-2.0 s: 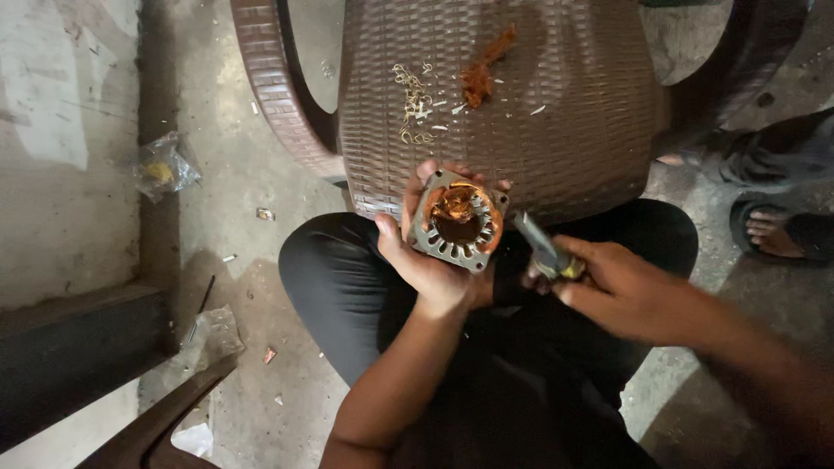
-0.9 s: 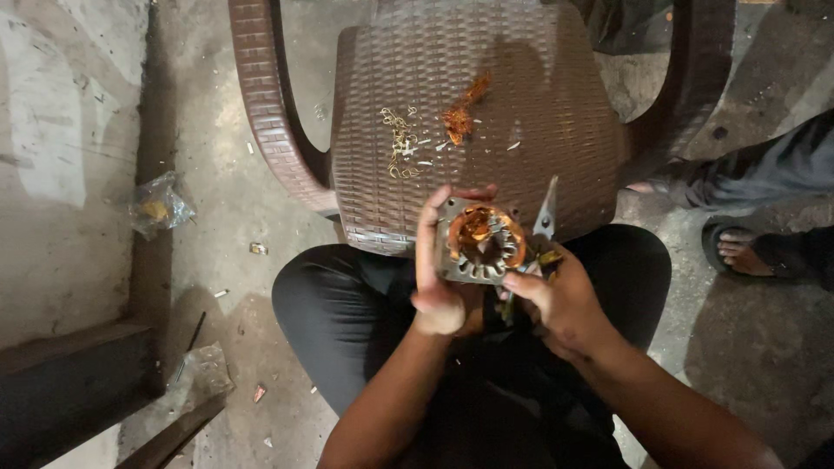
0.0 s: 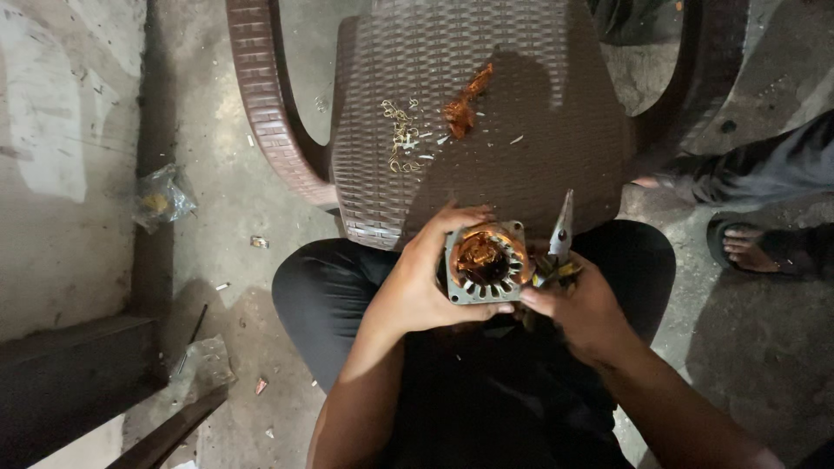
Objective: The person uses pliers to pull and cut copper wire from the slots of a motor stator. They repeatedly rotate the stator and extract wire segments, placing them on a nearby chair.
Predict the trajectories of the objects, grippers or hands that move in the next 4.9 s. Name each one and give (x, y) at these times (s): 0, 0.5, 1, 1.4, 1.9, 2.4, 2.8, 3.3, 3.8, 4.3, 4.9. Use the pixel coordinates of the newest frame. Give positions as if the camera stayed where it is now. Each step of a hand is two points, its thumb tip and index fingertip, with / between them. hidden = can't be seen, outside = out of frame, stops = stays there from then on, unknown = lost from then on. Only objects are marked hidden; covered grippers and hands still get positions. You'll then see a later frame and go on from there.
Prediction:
square motor stator with copper windings: (487, 263) (476, 261) (494, 271) (498, 268) (501, 267) (500, 275) (497, 290) (486, 291) (489, 280) (491, 282) (487, 296)
needle-nose pliers with yellow-black handles: (556, 255) (525, 310) (516, 289) (506, 268) (504, 269) (504, 277) (505, 286) (502, 285) (500, 284) (503, 283) hidden
left hand: (500, 311)/(482, 217) (492, 311)/(469, 219) (506, 322)/(488, 225) (510, 318)/(491, 224) (518, 321)/(498, 221) (527, 331)/(502, 225) (518, 348)/(499, 242) (506, 350)/(490, 241) (511, 337)/(487, 233) (510, 335)/(491, 234) (501, 352)/(496, 244)
right hand: (524, 292)/(524, 270) (524, 322)/(511, 300) (502, 314)/(484, 297) (499, 312)/(479, 295) (498, 318)/(481, 303) (485, 326)/(479, 296) (474, 322)/(468, 295) (471, 324)/(471, 287) (503, 333)/(475, 308) (517, 328)/(491, 315) (480, 349)/(458, 295)

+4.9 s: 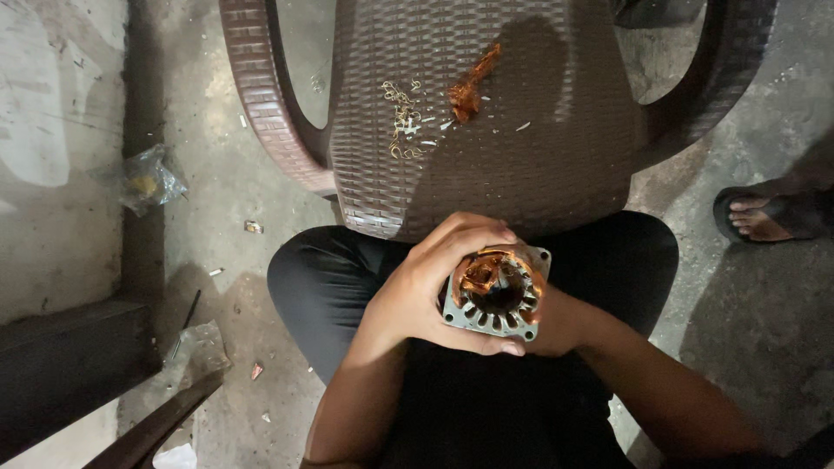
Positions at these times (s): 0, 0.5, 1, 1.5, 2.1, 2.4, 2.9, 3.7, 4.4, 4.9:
square motor stator with copper windings: (496, 292) (486, 296) (480, 287) (476, 275) (480, 275) (486, 277) (487, 290) (486, 304) (478, 283) (470, 273)
needle-nose pliers with yellow-black handles: hidden hidden hidden (492, 272) (496, 266) (501, 269) (501, 278) hidden hidden (571, 270)
left hand: (508, 350)/(508, 238) (486, 364)/(504, 247) (495, 348)/(489, 235) (494, 332)/(480, 222) (498, 332)/(485, 223) (499, 333)/(493, 227) (503, 351)/(503, 238) (487, 368)/(505, 252) (498, 351)/(485, 229) (496, 334)/(479, 224)
right hand: (484, 343)/(462, 287) (483, 312)/(478, 288) (492, 336)/(463, 314) (503, 324)/(476, 299) (497, 320)/(477, 297) (500, 329)/(476, 299) (475, 331)/(459, 278) (489, 306)/(491, 279) (498, 321)/(484, 307) (570, 301)/(563, 252)

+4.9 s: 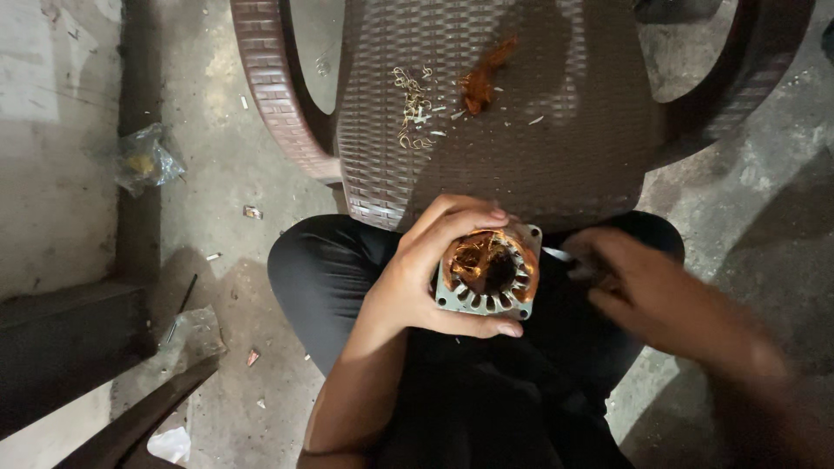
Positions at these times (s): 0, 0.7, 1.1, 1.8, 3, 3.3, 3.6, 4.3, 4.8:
square motor stator with copper windings: (489, 271) (515, 285) (519, 289) (522, 300) (522, 288) (507, 280) (500, 281) (511, 270) (507, 271)
needle-nose pliers with yellow-black handles: (582, 267) (616, 226) (614, 223) (586, 270) (594, 268) (684, 238) (621, 254) hidden hidden
left hand: (512, 333)/(501, 220) (534, 351)/(531, 235) (537, 354)/(536, 242) (537, 362)/(542, 253) (538, 349)/(545, 241) (526, 346)/(521, 234) (524, 347)/(507, 227) (538, 333)/(507, 218) (536, 333)/(505, 219)
right hand: (581, 299)/(574, 249) (641, 243)/(592, 201) (615, 242)/(590, 204) (616, 241)/(634, 222) (625, 251)/(634, 187) (686, 234)/(711, 182) (611, 281)/(618, 255) (486, 301)/(477, 275) (477, 288)/(473, 258)

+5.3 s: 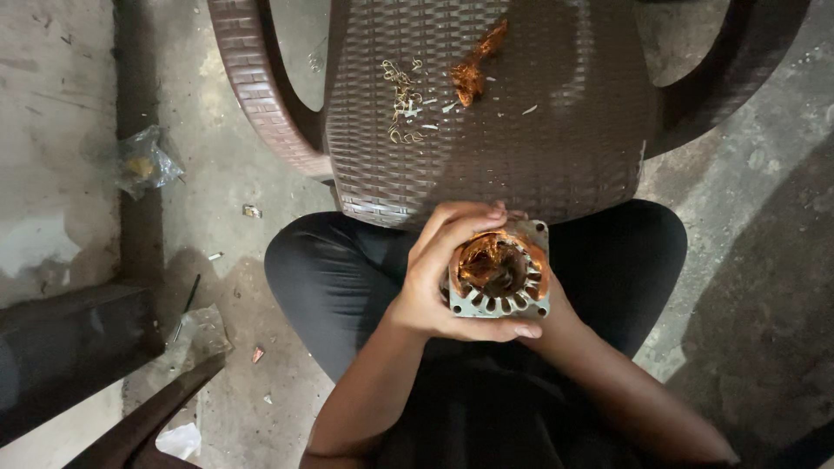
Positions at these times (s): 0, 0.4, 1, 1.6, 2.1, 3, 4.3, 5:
square motor stator with copper windings: (499, 271) (500, 265) (498, 262) (499, 297) (497, 321) (498, 268) (497, 255) (501, 269)
left hand: (530, 337)/(499, 218) (531, 325)/(490, 210) (529, 353)/(493, 210) (515, 371)/(502, 243) (489, 398)/(509, 262) (535, 337)/(484, 222) (543, 311)/(478, 212) (544, 332)/(463, 259)
right hand: (474, 277)/(472, 237) (482, 267)/(472, 236) (467, 301)/(480, 235) (467, 303)/(463, 262) (487, 293)/(461, 272) (489, 274)/(484, 231) (494, 280)/(497, 242) (494, 266)/(492, 235)

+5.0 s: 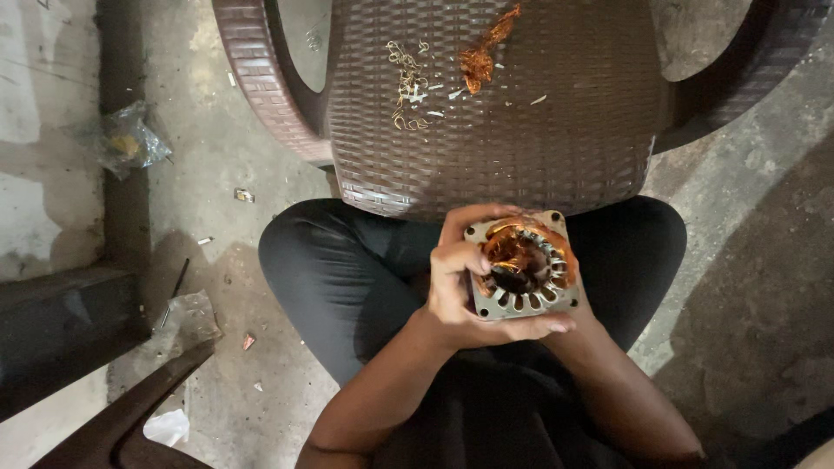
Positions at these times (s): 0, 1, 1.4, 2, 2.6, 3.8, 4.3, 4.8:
square motor stator with copper windings: (523, 266) (532, 304) (539, 322) (534, 318) (470, 257) (482, 260) (482, 255) (469, 257)
needle-nose pliers with yellow-black handles: hidden hidden hidden hidden (572, 261) (579, 261) (575, 259) (549, 276)
left hand: (565, 330)/(485, 255) (542, 386)/(497, 272) (532, 408)/(509, 281) (530, 400)/(511, 277) (457, 325)/(453, 193) (460, 255)/(482, 183) (461, 264)/(481, 172) (490, 316)/(468, 199)
right hand: (506, 260)/(503, 228) (538, 248)/(517, 233) (547, 273)/(541, 258) (515, 272)/(504, 253) (538, 277)/(527, 269) (588, 300)/(600, 286) (581, 289)/(598, 291) (563, 307)/(566, 273)

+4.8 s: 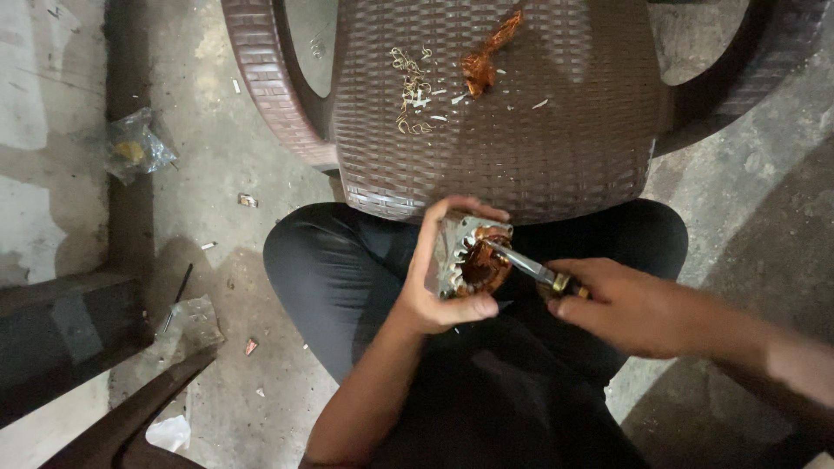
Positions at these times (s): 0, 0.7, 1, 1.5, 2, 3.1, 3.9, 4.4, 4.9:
square motor stator with copper windings: (472, 255) (472, 263) (483, 263) (479, 262) (485, 268) (486, 258) (482, 257) stops
needle-nose pliers with yellow-black handles: (550, 278) (527, 282) (531, 284) (543, 280) (562, 277) (535, 274) (537, 278) (578, 253) (573, 254)
left hand: (493, 313)/(471, 200) (434, 290)/(470, 209) (441, 281)/(485, 212) (439, 296)/(465, 206) (479, 316)/(480, 212) (458, 301)/(481, 205) (448, 313)/(480, 204) (433, 308)/(469, 202) (446, 313)/(472, 204)
right hand: (564, 307)/(567, 274) (536, 318)/(553, 273) (553, 309)/(568, 285) (549, 315)/(548, 257) (573, 314)/(574, 284) (540, 303)/(550, 252) (550, 316)/(550, 267) (615, 299)/(622, 230) (609, 293)/(618, 229)

